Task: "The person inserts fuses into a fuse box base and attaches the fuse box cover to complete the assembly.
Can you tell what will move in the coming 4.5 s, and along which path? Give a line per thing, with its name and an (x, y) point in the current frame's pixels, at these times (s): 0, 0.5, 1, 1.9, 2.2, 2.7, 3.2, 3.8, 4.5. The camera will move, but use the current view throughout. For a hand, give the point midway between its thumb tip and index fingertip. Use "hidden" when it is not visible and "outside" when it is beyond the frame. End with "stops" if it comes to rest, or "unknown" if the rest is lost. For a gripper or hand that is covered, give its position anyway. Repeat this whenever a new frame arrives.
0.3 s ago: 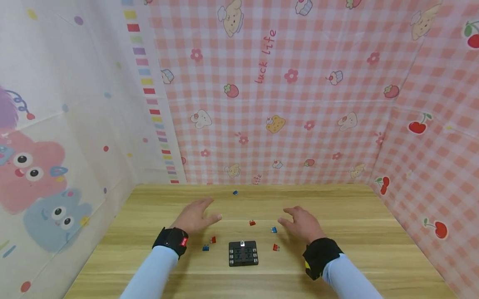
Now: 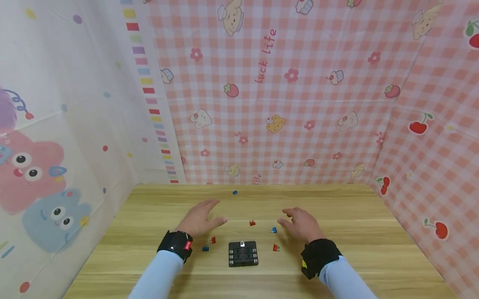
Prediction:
left hand: (223, 207) (229, 213) (235, 220) (238, 235) (240, 238) (241, 241) stops
right hand: (278, 213) (274, 218) (273, 223) (270, 241) (269, 243) (269, 248) (269, 250) (270, 250) (271, 245)

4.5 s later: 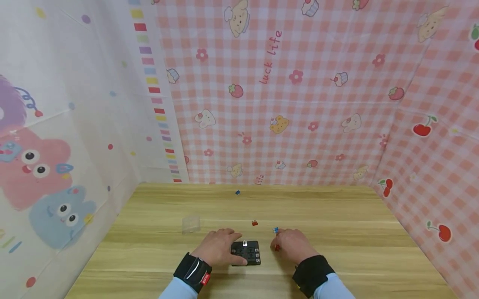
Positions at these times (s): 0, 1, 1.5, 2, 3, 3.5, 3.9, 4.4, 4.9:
small red blade fuse: (278, 248) hidden hidden hidden hidden hidden (275, 244) (269, 242) (264, 241)
right hand: (274, 245) (275, 244) (275, 242) (275, 247) (276, 246) (275, 247) (272, 243) (266, 239) (262, 238)

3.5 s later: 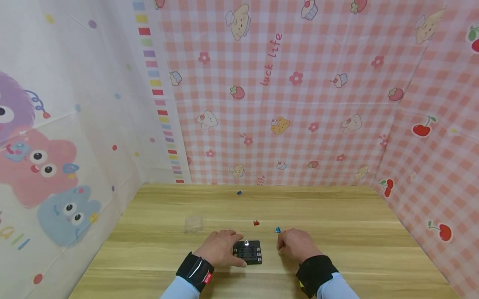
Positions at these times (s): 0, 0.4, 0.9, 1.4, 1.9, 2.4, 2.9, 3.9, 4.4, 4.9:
small red blade fuse: hidden (276, 244) (270, 242) (266, 241) (264, 242) (261, 241) (258, 243) (253, 245) hidden hidden
right hand: (276, 246) (273, 242) (267, 239) (263, 237) (261, 239) (257, 239) (254, 240) (250, 239) stops

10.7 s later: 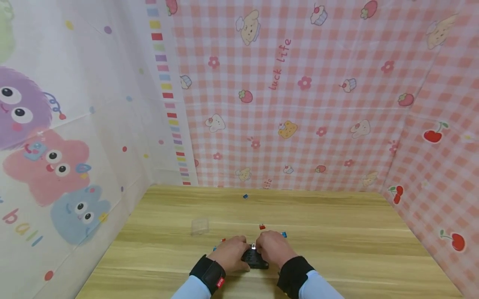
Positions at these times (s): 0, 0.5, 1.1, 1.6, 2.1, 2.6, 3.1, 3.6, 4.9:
left hand: (249, 256) (248, 256) (249, 256) (248, 255) (247, 250) (244, 240) (241, 234) stops
right hand: (258, 247) (257, 247) (257, 247) (256, 245) (262, 238) (276, 231) (285, 227) (284, 231) (279, 230)

